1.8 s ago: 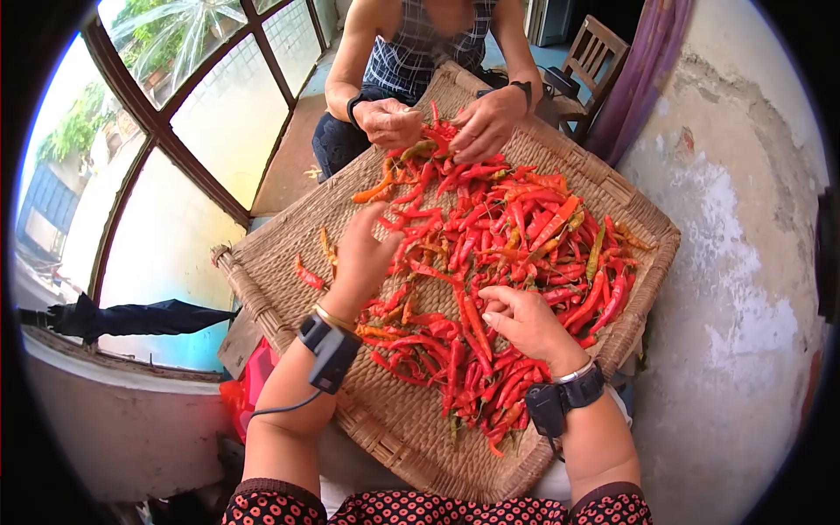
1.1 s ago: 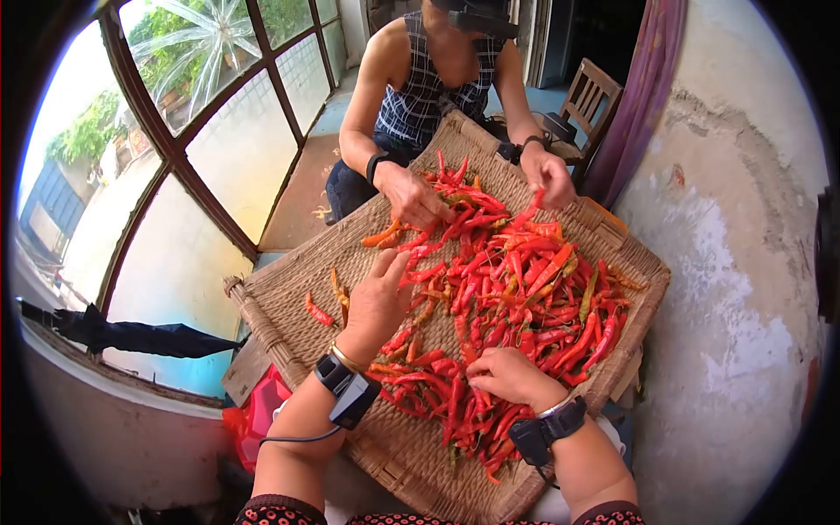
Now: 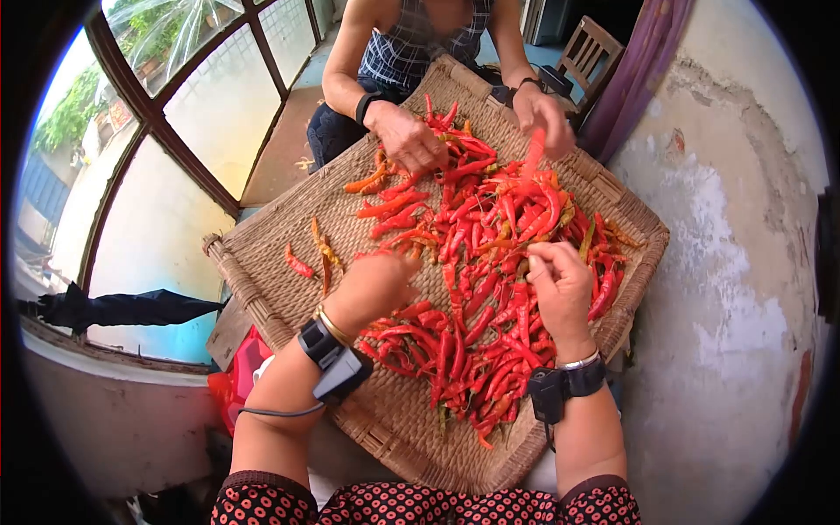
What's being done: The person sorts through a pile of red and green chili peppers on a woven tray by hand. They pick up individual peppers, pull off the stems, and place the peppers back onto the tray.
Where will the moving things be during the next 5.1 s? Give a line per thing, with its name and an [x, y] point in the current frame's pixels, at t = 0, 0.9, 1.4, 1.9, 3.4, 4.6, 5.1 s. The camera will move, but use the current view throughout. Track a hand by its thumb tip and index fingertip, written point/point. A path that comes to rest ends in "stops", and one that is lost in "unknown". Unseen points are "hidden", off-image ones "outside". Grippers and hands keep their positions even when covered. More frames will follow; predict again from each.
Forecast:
slender red chili pepper: hidden hidden hidden hidden [479, 285] [351, 218] [351, 218]
left hand: [410, 296]/[411, 270] [457, 320]/[454, 307] [458, 337]/[446, 323] [460, 327]/[454, 317] [467, 314]/[472, 298] [439, 264]/[443, 246] [466, 328]/[482, 279]
right hand: [534, 258]/[532, 251] [495, 314]/[491, 290] [476, 335]/[480, 317] [488, 289]/[489, 289] [502, 306]/[507, 297] [489, 306]/[491, 289] [476, 318]/[470, 318]

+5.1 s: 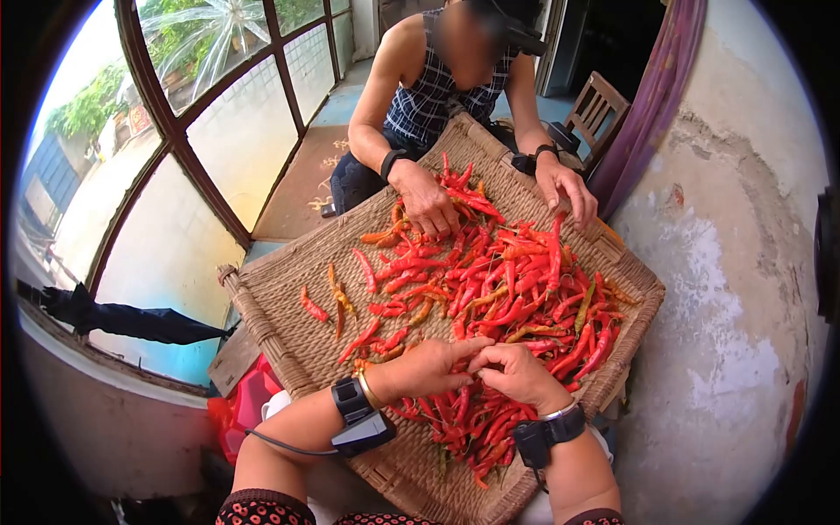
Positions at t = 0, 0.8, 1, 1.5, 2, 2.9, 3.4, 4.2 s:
left hand: [472, 379]/[489, 336] [444, 383]/[447, 355] [431, 387]/[429, 370] [433, 319]/[434, 305] [466, 381]/[484, 358] [385, 256]/[397, 259] [426, 397]/[429, 387] [458, 368]/[464, 354]
right hand: [481, 371]/[475, 370] [485, 391]/[480, 355] [481, 396]/[474, 361] [478, 389]/[473, 377] [485, 368]/[475, 364] [488, 351]/[484, 349] [482, 398]/[479, 387] [496, 363]/[489, 359]

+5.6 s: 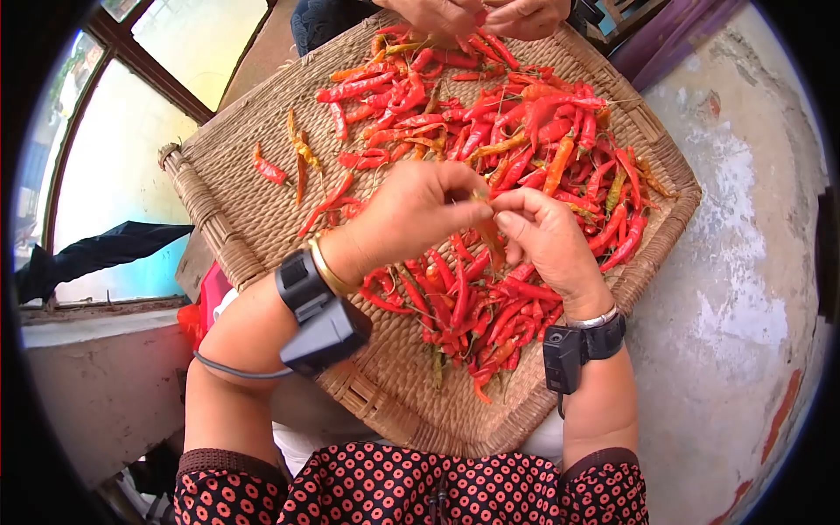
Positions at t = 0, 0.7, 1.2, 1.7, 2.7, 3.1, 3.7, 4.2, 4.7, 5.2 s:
wrinkled yellow chili pepper: [487, 226] [396, 95] stops
left hand: [480, 213]/[479, 204] [466, 256]/[463, 228] [429, 164]/[429, 150] [419, 308]/[445, 271] [446, 250]/[455, 227] [461, 204]/[467, 154] [440, 168]/[443, 143] [439, 152]/[442, 161] [446, 192]/[437, 175] [440, 200]/[430, 189]
right hand: [496, 221]/[487, 221] [478, 284]/[454, 260] [482, 268]/[468, 242] [506, 246]/[484, 231] [521, 211]/[518, 209] [519, 209]/[515, 207] [536, 196]/[522, 195] [519, 209]/[509, 205] [525, 204]/[517, 205] [505, 289]/[513, 274]

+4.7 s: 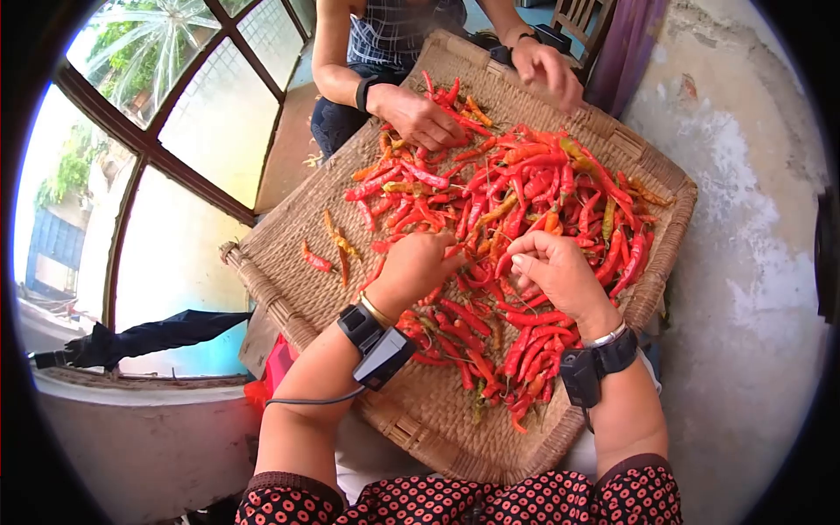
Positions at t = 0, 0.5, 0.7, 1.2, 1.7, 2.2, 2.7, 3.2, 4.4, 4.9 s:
long red chili pepper: hidden hidden hidden [500, 310] [464, 268] [400, 204] [400, 204] hidden hidden hidden
long orange chili pepper: hidden hidden hidden hidden hidden [516, 263] [515, 286] [490, 263] [421, 258] [421, 258]
left hand: [458, 260]/[449, 247] [455, 267]/[447, 260] [447, 247]/[442, 245] [441, 223]/[444, 215] [450, 231]/[455, 237] [473, 294]/[485, 278] [453, 309]/[460, 302] [490, 280]/[490, 276] [505, 314]/[501, 319] [426, 220]/[438, 229]
right hand: [515, 257]/[510, 259] [524, 329]/[529, 316] [527, 324]/[526, 320] [515, 312]/[517, 308] [509, 271]/[513, 264] [526, 263]/[526, 239] [519, 260]/[513, 252] [497, 270]/[496, 255] [499, 259]/[494, 242] [508, 284]/[504, 268]

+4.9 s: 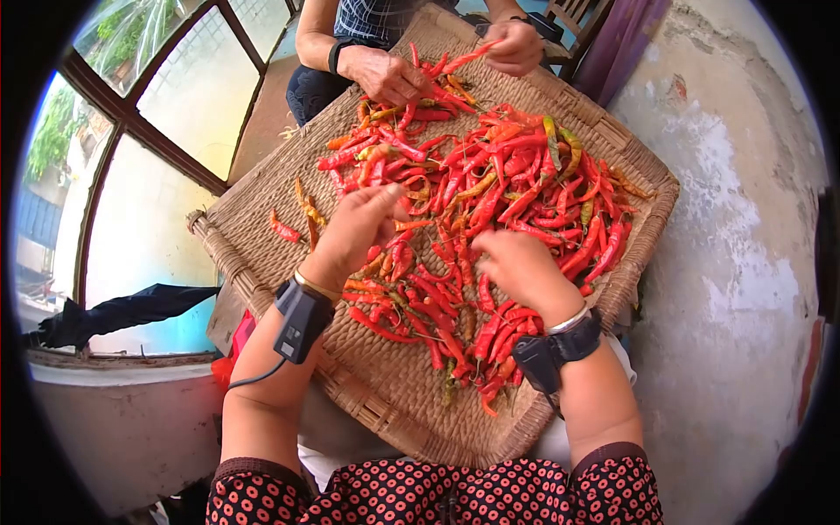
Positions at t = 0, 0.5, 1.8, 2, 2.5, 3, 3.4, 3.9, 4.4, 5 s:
thick red chili pepper: hidden hidden [478, 281] [476, 272] [404, 173] hidden hidden hidden hidden hidden
yellow-green chili pepper: hidden hidden hidden [549, 219] [549, 219] [549, 219] [549, 219] [540, 230] [531, 242] [480, 258]
left hand: [401, 190]/[413, 201] [445, 298]/[451, 282] [454, 304]/[441, 291] [453, 297]/[438, 283] [419, 213]/[407, 211] [414, 221]/[412, 206] [453, 251]/[469, 222] [437, 232]/[437, 240] [462, 264]/[464, 252] [476, 262]/[477, 248]
right hand: [483, 262]/[479, 245] [471, 295]/[463, 282] [574, 247]/[587, 221] [548, 256]/[555, 235] [495, 255]/[488, 248] [510, 244]/[507, 235] [483, 280]/[463, 268] [536, 214]/[532, 203] [538, 248]/[540, 238] [488, 253]/[479, 242]

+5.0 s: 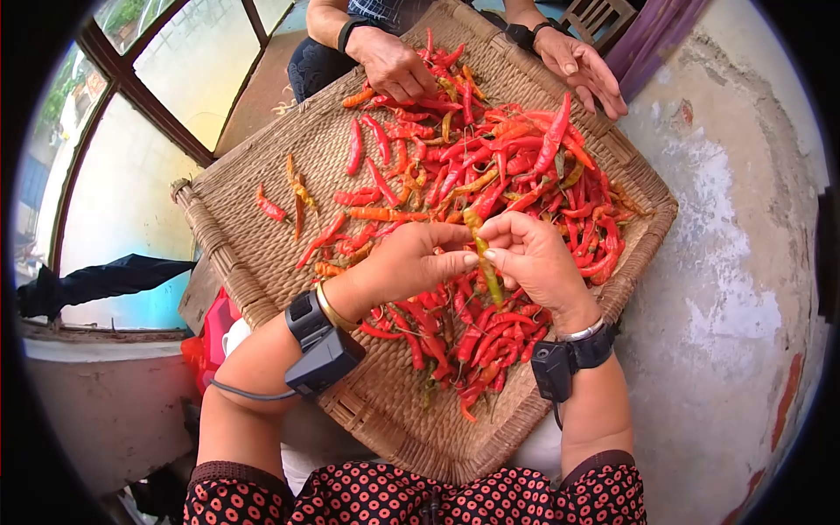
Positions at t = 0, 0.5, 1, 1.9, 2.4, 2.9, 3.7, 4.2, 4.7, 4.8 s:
yellow-green chili pepper: [486, 260] [402, 133] [402, 133] [402, 133] [402, 133] [402, 133] hidden hidden hidden hidden
orange-red chili pepper: hidden hidden [467, 269] [479, 224] [428, 165] hidden hidden hidden hidden hidden
plump red chili pepper: hidden hidden hidden hidden hidden hidden hidden [478, 234] [388, 183] [388, 183]
left hand: [475, 263]/[476, 247] [403, 169]/[414, 176] [424, 293]/[430, 281] [462, 255]/[455, 266] [409, 175]/[382, 146] [464, 271]/[470, 255] [400, 169]/[414, 177] [481, 281]/[481, 279] [443, 217]/[441, 206] [457, 251]/[456, 237]
right hand: [488, 254]/[479, 241] [502, 250]/[506, 231] [480, 276]/[482, 259] [509, 222]/[506, 213] [529, 257]/[540, 252] [532, 246]/[530, 244] [519, 278]/[533, 267] [476, 252]/[482, 263] [480, 279]/[478, 253] [476, 274]/[473, 250]

